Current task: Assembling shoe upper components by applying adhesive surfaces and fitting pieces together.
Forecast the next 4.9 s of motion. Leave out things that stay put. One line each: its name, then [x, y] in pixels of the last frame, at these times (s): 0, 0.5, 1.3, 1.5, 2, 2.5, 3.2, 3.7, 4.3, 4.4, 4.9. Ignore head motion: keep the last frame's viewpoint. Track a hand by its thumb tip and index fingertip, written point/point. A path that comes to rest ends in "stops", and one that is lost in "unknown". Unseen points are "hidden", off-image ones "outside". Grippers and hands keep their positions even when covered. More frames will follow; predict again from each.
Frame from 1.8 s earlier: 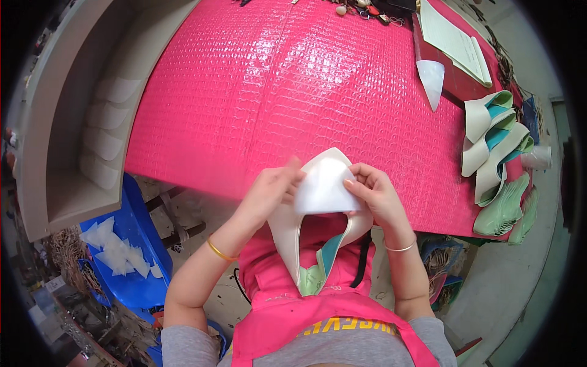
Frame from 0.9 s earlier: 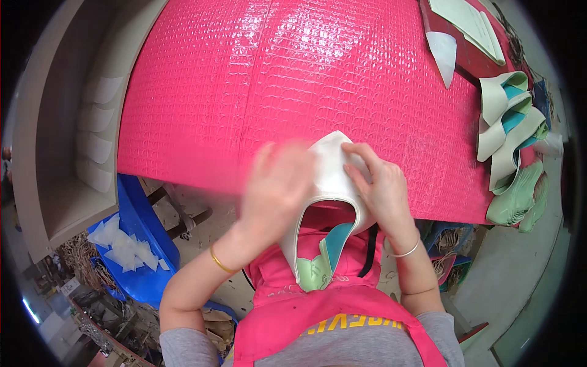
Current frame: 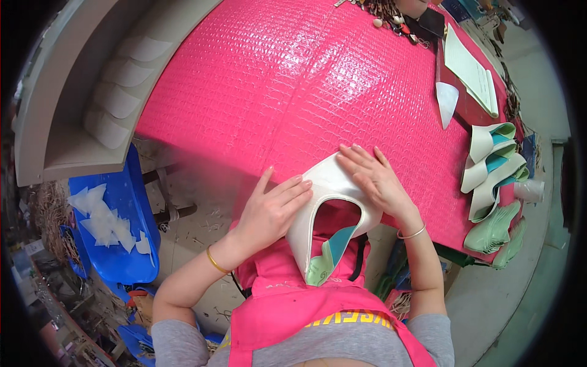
cream shoe upper with green and teal lining: [330, 206] [359, 143] [334, 102] [334, 102] [334, 102] [339, 94] [389, 57] [390, 61] [436, 52] [443, 51] [407, 60]
translucent curved heel stiffener: [145, 49] [145, 49] [138, 48] [132, 46] outside [478, 149] [460, 97] [459, 100] [471, 56] [474, 58] [446, 101]
left hand: [297, 207]/[310, 191] [365, 159]/[379, 140] [161, 48]/[159, 44] [162, 44]/[160, 41] outside [379, 183]/[352, 164] [413, 48]/[431, 76] [412, 41]/[439, 78] [470, 2]/[471, 33] [482, 4]/[481, 34] [404, 116]/[419, 107]
right hand: [353, 178]/[339, 157] [397, 160]/[390, 138] [404, 112]/[400, 106] [397, 112]/[392, 106] [271, 37]/outside [487, 145]/[484, 121] [456, 99]/[467, 74] [447, 103]/[468, 75] [430, 101]/[473, 90] [420, 94]/[459, 84] [461, 91]/[459, 84]

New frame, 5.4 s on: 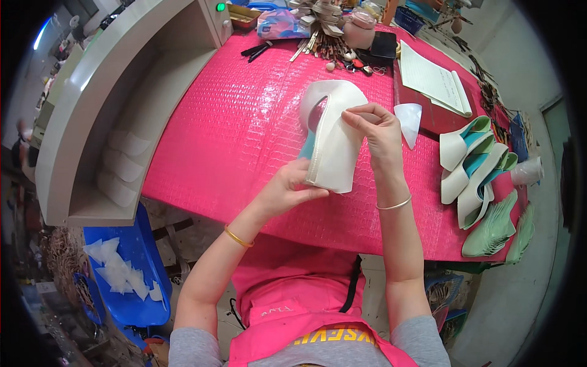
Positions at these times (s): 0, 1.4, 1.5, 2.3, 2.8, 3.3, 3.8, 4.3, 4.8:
cream shoe upper with green and teal lining: [332, 128] [332, 136] [337, 136] [319, 87] [288, 111] [294, 105] [288, 97] [300, 126] [258, 117]
translucent curved heel stiffener: [338, 147] hidden hidden [317, 114] [281, 122] [289, 116] [286, 116] [301, 138] hidden
left hand: [325, 194]/[332, 187] [243, 67]/[241, 54] [238, 47]/[237, 35] [305, 141]/[309, 140] [256, 104]/[271, 103] [260, 96]/[279, 106] [268, 105]/[281, 113] [289, 161]/[297, 152] [236, 129]/[202, 128]
right hand: [344, 115]/[348, 110] [376, 133]/[357, 145] [378, 136]/[363, 154] [336, 71]/[327, 74] [289, 156]/[286, 133] [278, 146]/[276, 142] [322, 126]/[303, 136] [311, 142]/[300, 133] [261, 162]/[254, 144]

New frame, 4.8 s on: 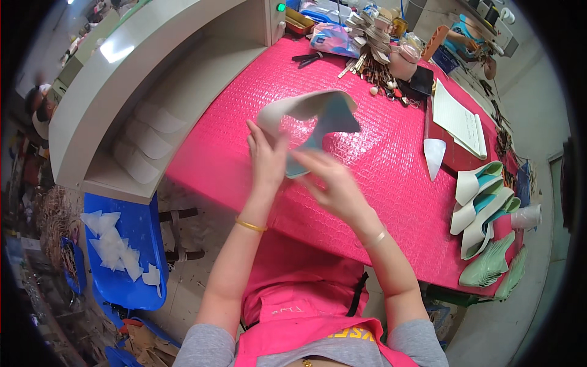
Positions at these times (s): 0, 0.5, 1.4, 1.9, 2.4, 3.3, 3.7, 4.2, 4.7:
cream shoe upper with green and teal lining: [307, 124] [313, 141] [361, 129] [345, 139] [335, 148] [332, 173] [332, 142] [322, 168] [319, 162]
left hand: [287, 131]/[247, 121] [254, 113]/[305, 101] [344, 141]/[357, 131] [333, 171]/[358, 160] [324, 174]/[349, 166] [334, 197]/[338, 189] [340, 170]/[342, 163] [324, 203]/[324, 197] [332, 187]/[318, 182]
right hand: [309, 168]/[307, 150] [325, 91]/[329, 122] [422, 86]/[399, 95] [360, 93]/[362, 111] [350, 95]/[354, 107] [369, 193]/[360, 178] [379, 166]/[379, 164] [357, 191]/[357, 192] [345, 190]/[350, 176]

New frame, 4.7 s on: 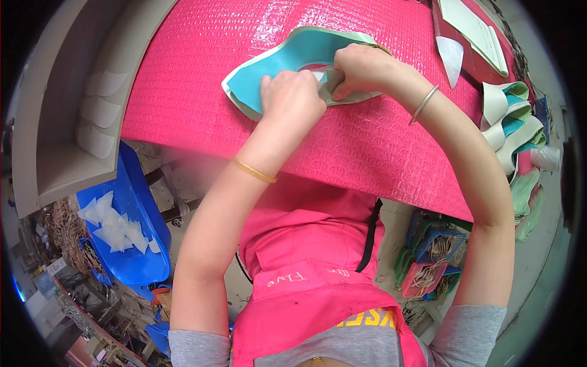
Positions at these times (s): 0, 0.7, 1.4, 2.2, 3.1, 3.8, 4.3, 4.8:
cream shoe upper with green and teal lining: [298, 69] [293, 77] [303, 66] [367, 36] [341, 55] [343, 49] [326, 71] [322, 74]
left hand: [321, 98]/[301, 95] [339, 131]/[342, 103] [370, 120]/[376, 96] [367, 117]/[364, 113] [332, 124]/[341, 100] [352, 114]/[357, 94] [291, 154]/[294, 139] [302, 146]/[307, 122]
right hand: [339, 100]/[344, 81] [348, 89]/[349, 81] [371, 84]/[362, 73] [408, 88]/[385, 68] [357, 82]/[353, 70] [367, 78]/[361, 65] [357, 113]/[347, 106] [327, 107]/[320, 88]

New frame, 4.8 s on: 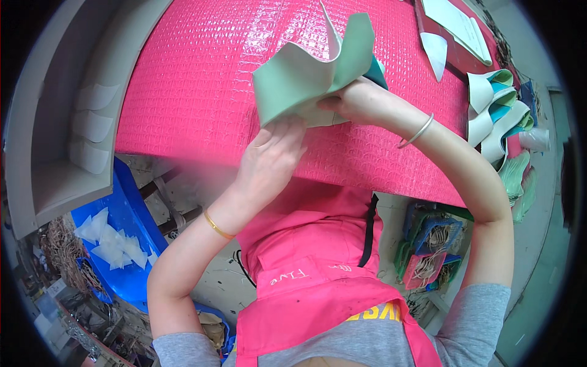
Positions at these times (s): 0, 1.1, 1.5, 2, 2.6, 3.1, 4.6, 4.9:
cream shoe upper with green and teal lining: [314, 75] [340, 68] [341, 70] [348, 79] [354, 74] [368, 81] [354, 96] [355, 87]
left hand: [299, 147]/[302, 123] [319, 147]/[326, 120] [319, 147]/[326, 122] [331, 150]/[336, 122] [354, 147]/[356, 116] [370, 145]/[376, 113] [376, 165]/[381, 137] [387, 163]/[386, 139]
right hand: [321, 107]/[312, 89] [328, 120]/[324, 93] [340, 117]/[335, 100] [348, 107]/[343, 93] [363, 96]/[357, 86] [375, 91]/[365, 75] [413, 154]/[407, 136] [407, 160]/[411, 159]

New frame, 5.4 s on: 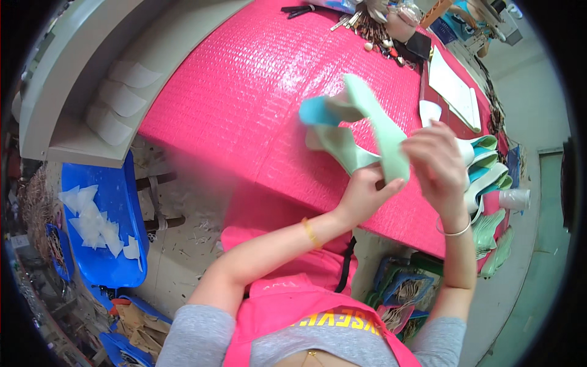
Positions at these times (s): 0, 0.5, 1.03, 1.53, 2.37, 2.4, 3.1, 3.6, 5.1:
cream shoe upper with green and teal lining: [358, 128] [348, 147] [345, 151] [345, 175] [335, 154] [333, 155] [337, 175] [332, 181] [363, 176]
left hand: [393, 186]/[390, 172] [343, 110]/[333, 94] [337, 103]/[321, 95] [300, 175]/[298, 167] [326, 225]/[316, 216] [326, 241]/[315, 232] [317, 201]/[320, 174] [319, 182]/[325, 157] [405, 233]/[394, 230]
right hand: [414, 160]/[409, 150] [354, 142]/[354, 136] [381, 147]/[378, 141] [374, 158]/[371, 156] [347, 134]/[349, 126] [345, 128]/[346, 123] [321, 146]/[319, 137] [323, 140]/[324, 133] [364, 156]/[361, 146]

